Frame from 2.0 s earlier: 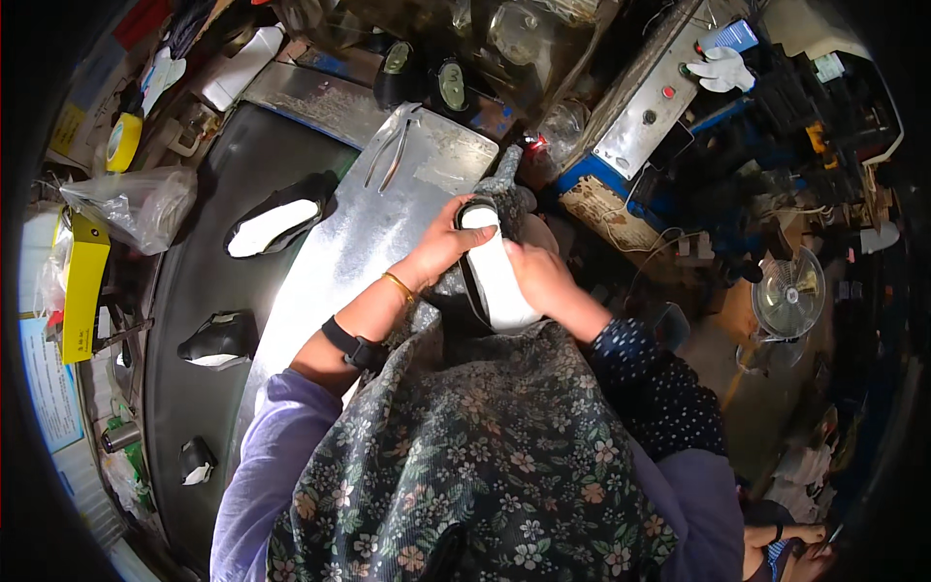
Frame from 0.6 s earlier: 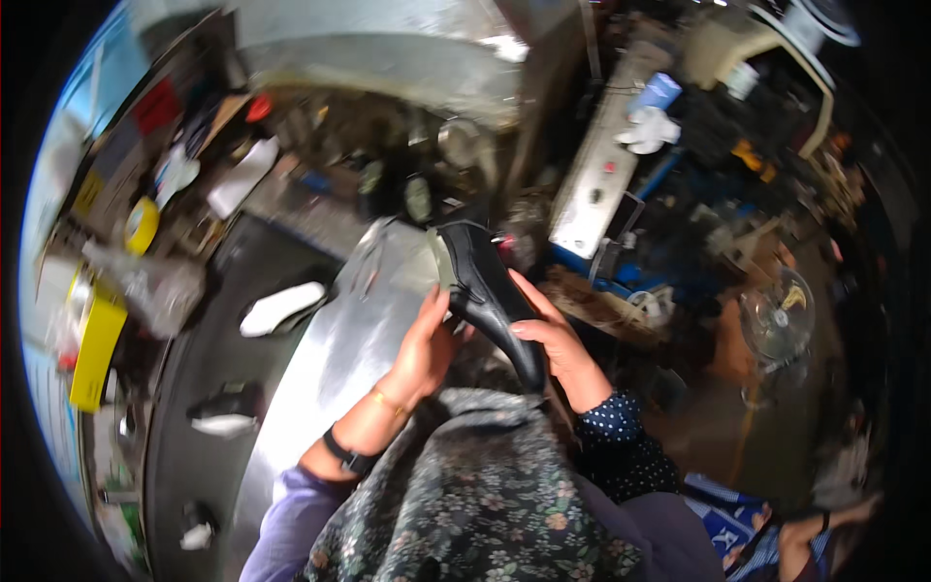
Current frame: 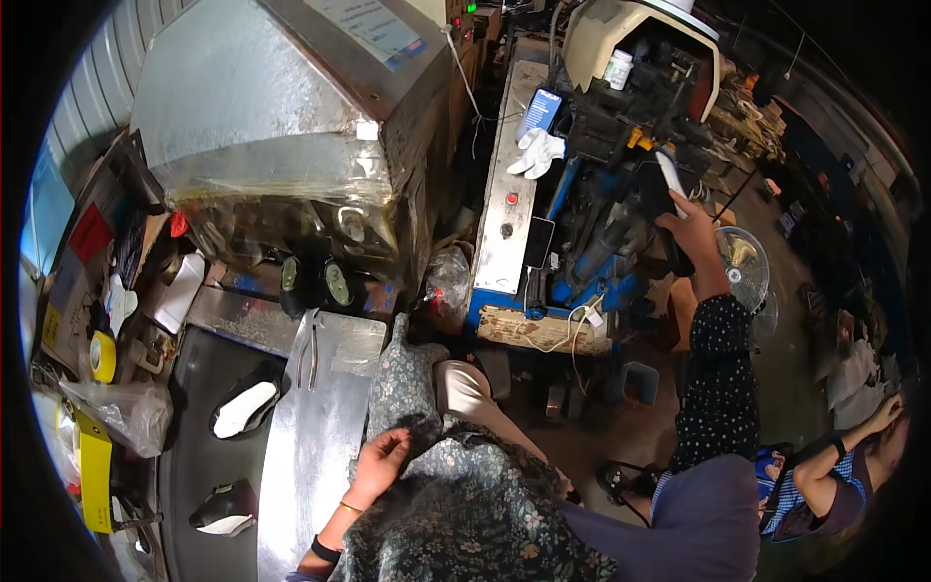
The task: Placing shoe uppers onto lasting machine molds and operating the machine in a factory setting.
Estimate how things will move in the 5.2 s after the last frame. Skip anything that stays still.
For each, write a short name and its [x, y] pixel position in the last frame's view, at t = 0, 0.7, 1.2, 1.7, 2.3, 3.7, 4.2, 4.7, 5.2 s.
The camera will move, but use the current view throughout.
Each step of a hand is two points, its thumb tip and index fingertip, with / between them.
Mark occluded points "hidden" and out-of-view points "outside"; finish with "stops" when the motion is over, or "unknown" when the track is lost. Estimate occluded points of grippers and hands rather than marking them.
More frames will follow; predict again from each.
black shoe on last with white insole: [666, 204] [678, 195] [629, 180] [616, 214] [616, 214] [616, 214] [616, 214] [616, 214] [664, 213]
black shoe on last with white insole: [247, 406] [247, 406] [251, 387] [243, 386] [388, 420] [408, 422] [378, 411] [376, 411] [318, 416]
left hand: [406, 444]/[408, 435] [416, 443]/[419, 435] [246, 422]/[219, 394] [256, 405]/[242, 397] [405, 407]/[367, 373] [399, 390]/[382, 365] [359, 382]/[360, 409] [377, 437]/[369, 425] [359, 461]/[304, 424]
right hand: [658, 222]/[669, 193] [637, 240]/[653, 205] [645, 188]/[656, 163] [482, 373]/[477, 362] [390, 385]/[383, 362] [419, 424]/[425, 397] [392, 409]/[403, 393] [397, 411]/[401, 391] [641, 243]/[669, 210]

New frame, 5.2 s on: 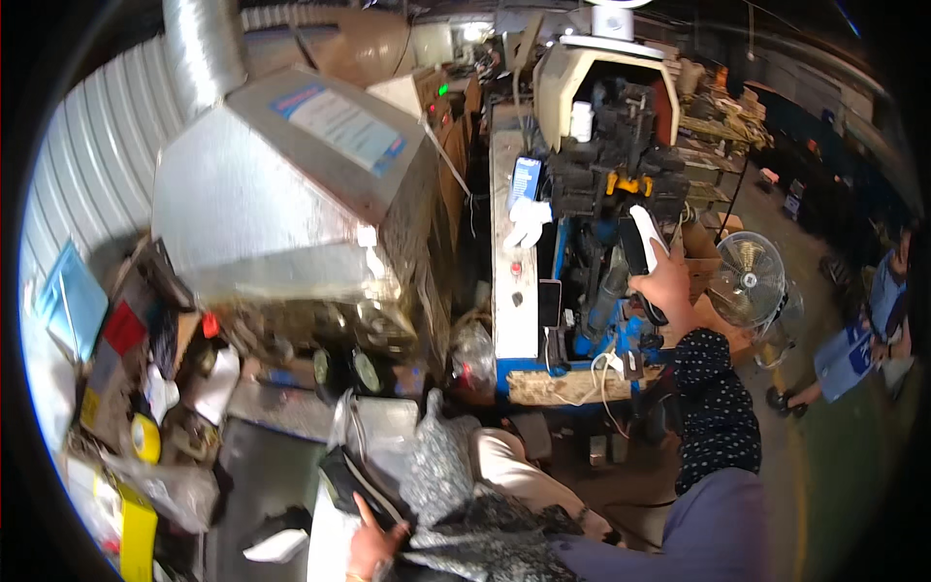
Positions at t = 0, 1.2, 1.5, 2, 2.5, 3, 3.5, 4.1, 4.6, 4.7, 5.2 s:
black shoe on last with white insole: [644, 250] [365, 371] [341, 358] stops
black shoe on last with white insole: [361, 492] [370, 506] [370, 506] [367, 486] [423, 395] [652, 248] [641, 246] [637, 217] stops
black shoe on last with white insole: [278, 535] [278, 535] [278, 535] [278, 535] [278, 535] [278, 535] [278, 535] [278, 535] [272, 493] [268, 491] [379, 508]
black shoe on green last: [327, 374] [304, 373] [283, 359] [289, 365] stops
left hand: [404, 529]/[348, 499] [312, 392]/[293, 366] [298, 383]/[278, 369] [394, 505]/[347, 508] [461, 523]/[437, 464] [432, 519]/[431, 501] [462, 520]/[461, 503] [313, 506]/[295, 480] [293, 500]/[275, 505] [291, 495]/[276, 498] [414, 460]/[387, 434]
right hand: [636, 283]/[657, 242] [366, 392]/[378, 374] [341, 393]/[344, 374] [381, 459]/[369, 440] [460, 437]/[453, 380] [651, 265]/[658, 238] [632, 296]/[643, 254] [639, 235]/[640, 207] [567, 438]/[562, 418] [536, 436]/[528, 420] [423, 466]/[421, 443]

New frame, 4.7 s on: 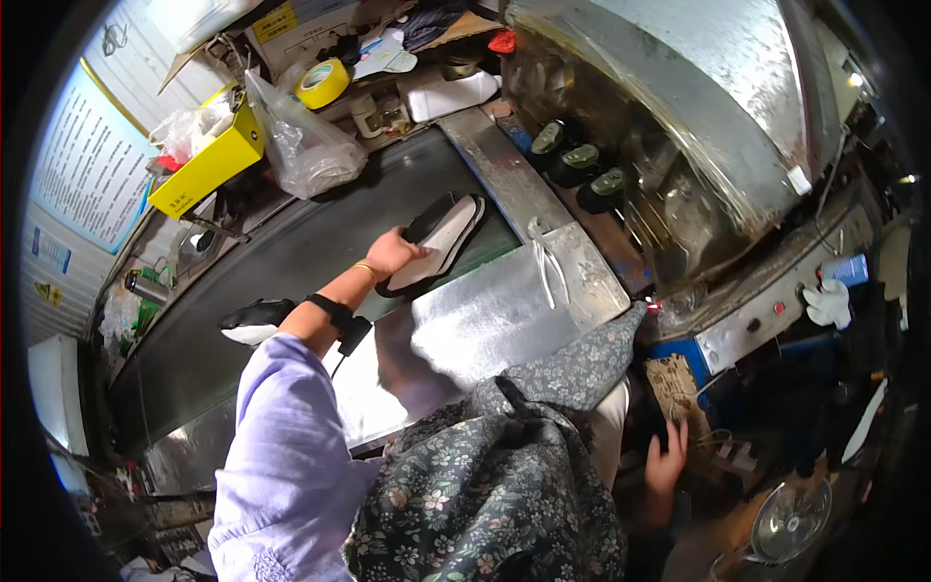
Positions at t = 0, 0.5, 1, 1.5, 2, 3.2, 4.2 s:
black shoe on last with white insole: [433, 243] [573, 414] [575, 411] [587, 420] [594, 430] [578, 389] [570, 468]
left hand: [435, 251]/[413, 236] [603, 366]/[606, 316] [607, 368]/[614, 343] [618, 358]/[628, 345] [624, 336]/[634, 354] [587, 351]/[573, 346] [577, 474]/[592, 451]
right hand: [659, 439]/[670, 421] [604, 382]/[623, 360] [619, 384]/[593, 390] [628, 355]/[624, 353] [637, 360]/[633, 350] [577, 403]/[587, 383] [601, 455]/[602, 443]

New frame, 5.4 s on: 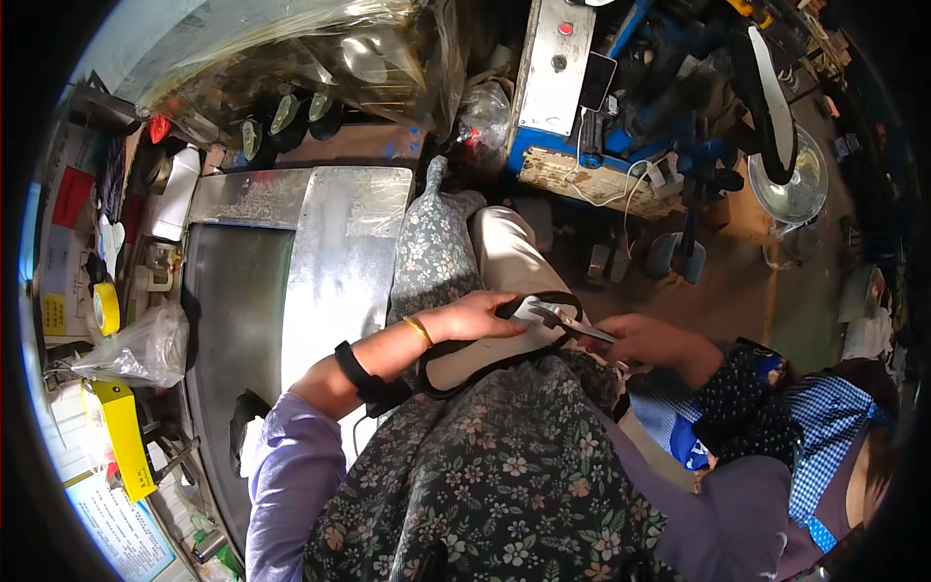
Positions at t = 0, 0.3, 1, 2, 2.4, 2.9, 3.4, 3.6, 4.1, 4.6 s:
black shoe on last with white insole: [765, 102] [765, 102] [765, 102] [765, 102] [765, 102] [755, 91] [608, 100] [442, 258] [435, 210] [347, 119]
black shoe on last with white insole: [495, 346] [500, 346] [499, 351] [481, 338] [397, 280] [318, 354] [304, 378] [304, 378] [304, 337] [274, 311]
metal lasting pliers: [570, 323] [569, 321] [580, 330] [320, 287] stops
left hand: [522, 333]/[528, 305] [525, 334]/[531, 299] [537, 333]/[513, 316] [426, 362]/[422, 314] [336, 319]/[346, 242] [315, 341]/[285, 337] [440, 227]/[451, 185] [434, 255]/[428, 228] [336, 339]/[295, 324] [281, 310]/[288, 285]
right hand: [596, 348]/[585, 348] [577, 348]/[580, 344] [570, 359]/[580, 362] [448, 282]/[462, 284] [454, 240]/[444, 261] [740, 112]/[771, 80] [601, 236]/[670, 142] [562, 273]/[514, 194] [478, 215]/[468, 203] [355, 345]/[341, 278]

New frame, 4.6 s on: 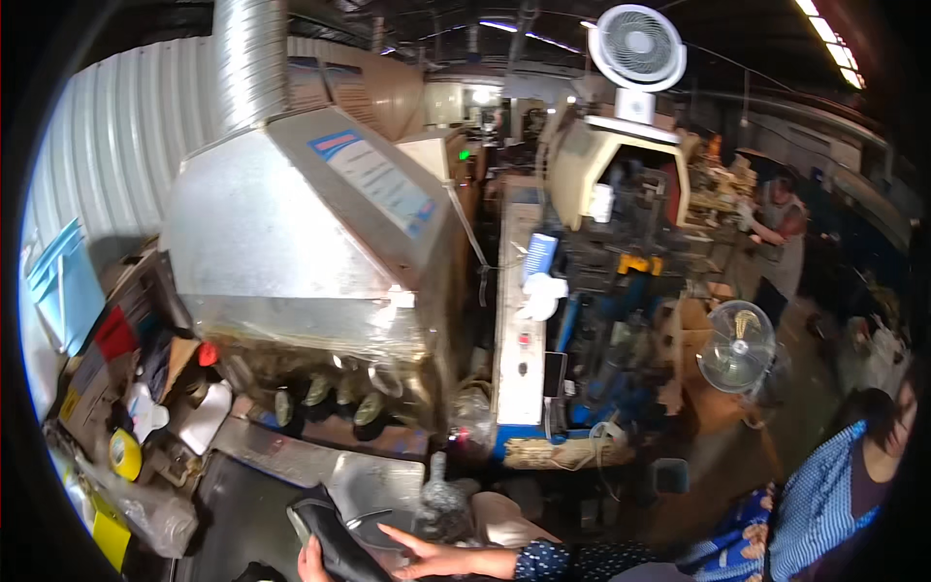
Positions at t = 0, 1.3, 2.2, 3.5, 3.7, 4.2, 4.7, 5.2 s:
black shoe on last with white insole: [335, 538] [662, 318] [653, 293] stops
black shoe on last with white insole: outside outside outside [442, 545] [469, 554] [470, 540] [454, 524] [456, 540]
left hand: [333, 541]/[335, 528] [461, 563]/[461, 549] [288, 580]/[253, 557] [403, 557]/[381, 514] [416, 498]/[437, 500] [472, 526]/[443, 497] [450, 521]/[428, 490] [446, 516]/[426, 499]
right hand: [397, 571]/[381, 530] [641, 370]/[649, 329] [630, 350]/[629, 327] [411, 506]/[406, 485] [441, 532]/[433, 518] [455, 508]/[447, 496] [473, 526]/[469, 515] [476, 519]/[471, 518]

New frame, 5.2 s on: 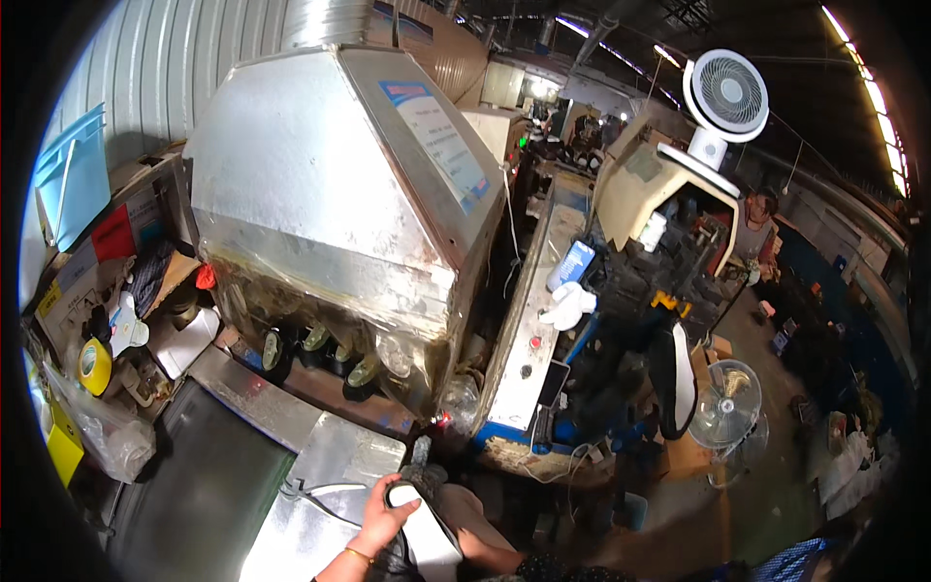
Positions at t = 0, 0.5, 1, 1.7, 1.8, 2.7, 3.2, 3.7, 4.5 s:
black shoe on last with white insole: [673, 378] [673, 378] [673, 378] [673, 378] [673, 354] [426, 538] [425, 449] [376, 397] [376, 397]
black shoe on last with white insole: [425, 533] [431, 538] [412, 526] [327, 508] [312, 515] [344, 516] [342, 503] [336, 505] [680, 346]
left hand: [419, 505]/[401, 482] [414, 499]/[413, 475] [405, 513]/[383, 496] [344, 536]/[295, 501] [332, 556]/[302, 524] [420, 514]/[422, 505] [355, 533]/[320, 506] [350, 529]/[329, 512] [354, 531]/[353, 522]
right hand: [447, 513]/[440, 510] [441, 526]/[447, 509] [424, 517]/[431, 496] [530, 443]/[525, 431] [646, 384]/[663, 363] [491, 531]/[466, 497] [441, 464]/[457, 450] [348, 467]/[360, 423] [666, 388]/[685, 348]

